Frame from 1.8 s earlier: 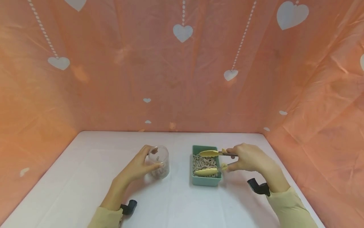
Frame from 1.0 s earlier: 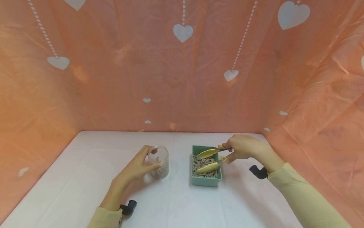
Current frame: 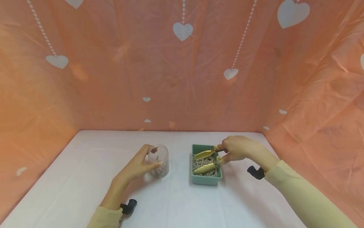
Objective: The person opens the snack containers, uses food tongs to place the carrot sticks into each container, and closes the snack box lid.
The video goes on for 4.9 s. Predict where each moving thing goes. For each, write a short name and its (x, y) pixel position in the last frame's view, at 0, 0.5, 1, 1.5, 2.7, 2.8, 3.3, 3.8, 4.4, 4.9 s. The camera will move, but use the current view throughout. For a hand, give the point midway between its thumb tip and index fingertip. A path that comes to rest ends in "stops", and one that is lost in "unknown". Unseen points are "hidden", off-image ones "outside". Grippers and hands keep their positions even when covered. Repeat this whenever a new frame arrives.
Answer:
yellow-tipped food tongs: (214, 158) (214, 160) (213, 160) (215, 161) (222, 157) (222, 156) (223, 156) (224, 155) (218, 149) (203, 144)
bunch of gray-brown snack sticks: hidden hidden hidden hidden (197, 154) (197, 153) (198, 153) (198, 151) (192, 146) (177, 143)
right hand: (218, 159) (219, 161) (220, 163) (222, 163) (229, 160) (230, 160) (231, 160) (232, 158) (226, 153) (212, 148)

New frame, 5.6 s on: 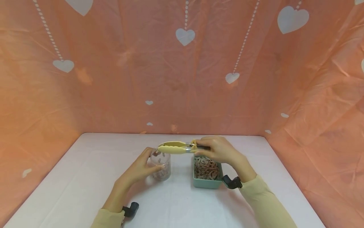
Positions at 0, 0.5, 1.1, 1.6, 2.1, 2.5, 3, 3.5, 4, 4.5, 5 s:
yellow-tipped food tongs: (184, 148) (181, 150) (181, 151) (192, 149) (209, 153) (221, 159) (226, 161) stops
right hand: (192, 149) (188, 153) (188, 153) (200, 151) (216, 156) (228, 160) (232, 160) (229, 158) (228, 161) (228, 159) (231, 161)

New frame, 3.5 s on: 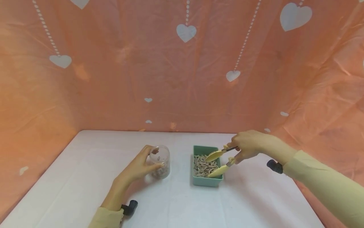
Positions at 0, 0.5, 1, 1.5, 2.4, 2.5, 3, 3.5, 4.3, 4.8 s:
yellow-tipped food tongs: (224, 160) (222, 161) (222, 160) (223, 160) (227, 162) (226, 162) (227, 159) (223, 156) (201, 147) (188, 146)
bunch of gray-brown snack sticks: hidden hidden hidden hidden (204, 168) (203, 167) (201, 161) (196, 156) (173, 148) (161, 150)
right hand: (229, 157) (228, 160) (228, 158) (231, 160) (233, 162) (233, 163) (234, 160) (230, 157) (209, 149) (195, 148)

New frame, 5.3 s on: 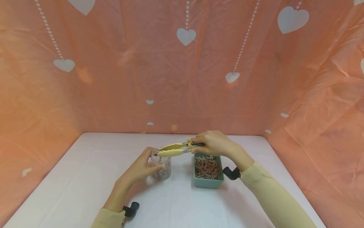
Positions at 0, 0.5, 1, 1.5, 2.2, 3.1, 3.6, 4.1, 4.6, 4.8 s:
yellow-tipped food tongs: (181, 148) (181, 149) (186, 147) (204, 148) (220, 156) (220, 162) (219, 161) (219, 163) stops
right hand: (188, 148) (188, 149) (194, 149) (211, 149) (226, 156) (226, 161) (224, 160) (225, 164) stops

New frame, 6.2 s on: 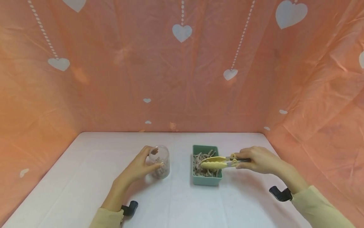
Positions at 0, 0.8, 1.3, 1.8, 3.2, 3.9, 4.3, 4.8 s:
yellow-tipped food tongs: (225, 162) (227, 157) (229, 154) (227, 152) (193, 145) (178, 148) stops
bunch of gray-brown snack sticks: (200, 163) (202, 152) (202, 148) (200, 146) (165, 142) (151, 149) (153, 153) (156, 159)
right hand: (232, 164) (234, 160) (235, 158) (234, 156) (200, 148) (184, 150) stops

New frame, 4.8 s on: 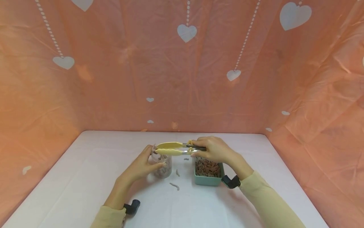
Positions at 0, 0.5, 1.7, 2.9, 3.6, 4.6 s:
yellow-tipped food tongs: (181, 148) (180, 148) (204, 149) (225, 157) (222, 160) (223, 160)
right hand: (187, 150) (186, 149) (211, 151) (229, 154) (226, 159) (229, 160)

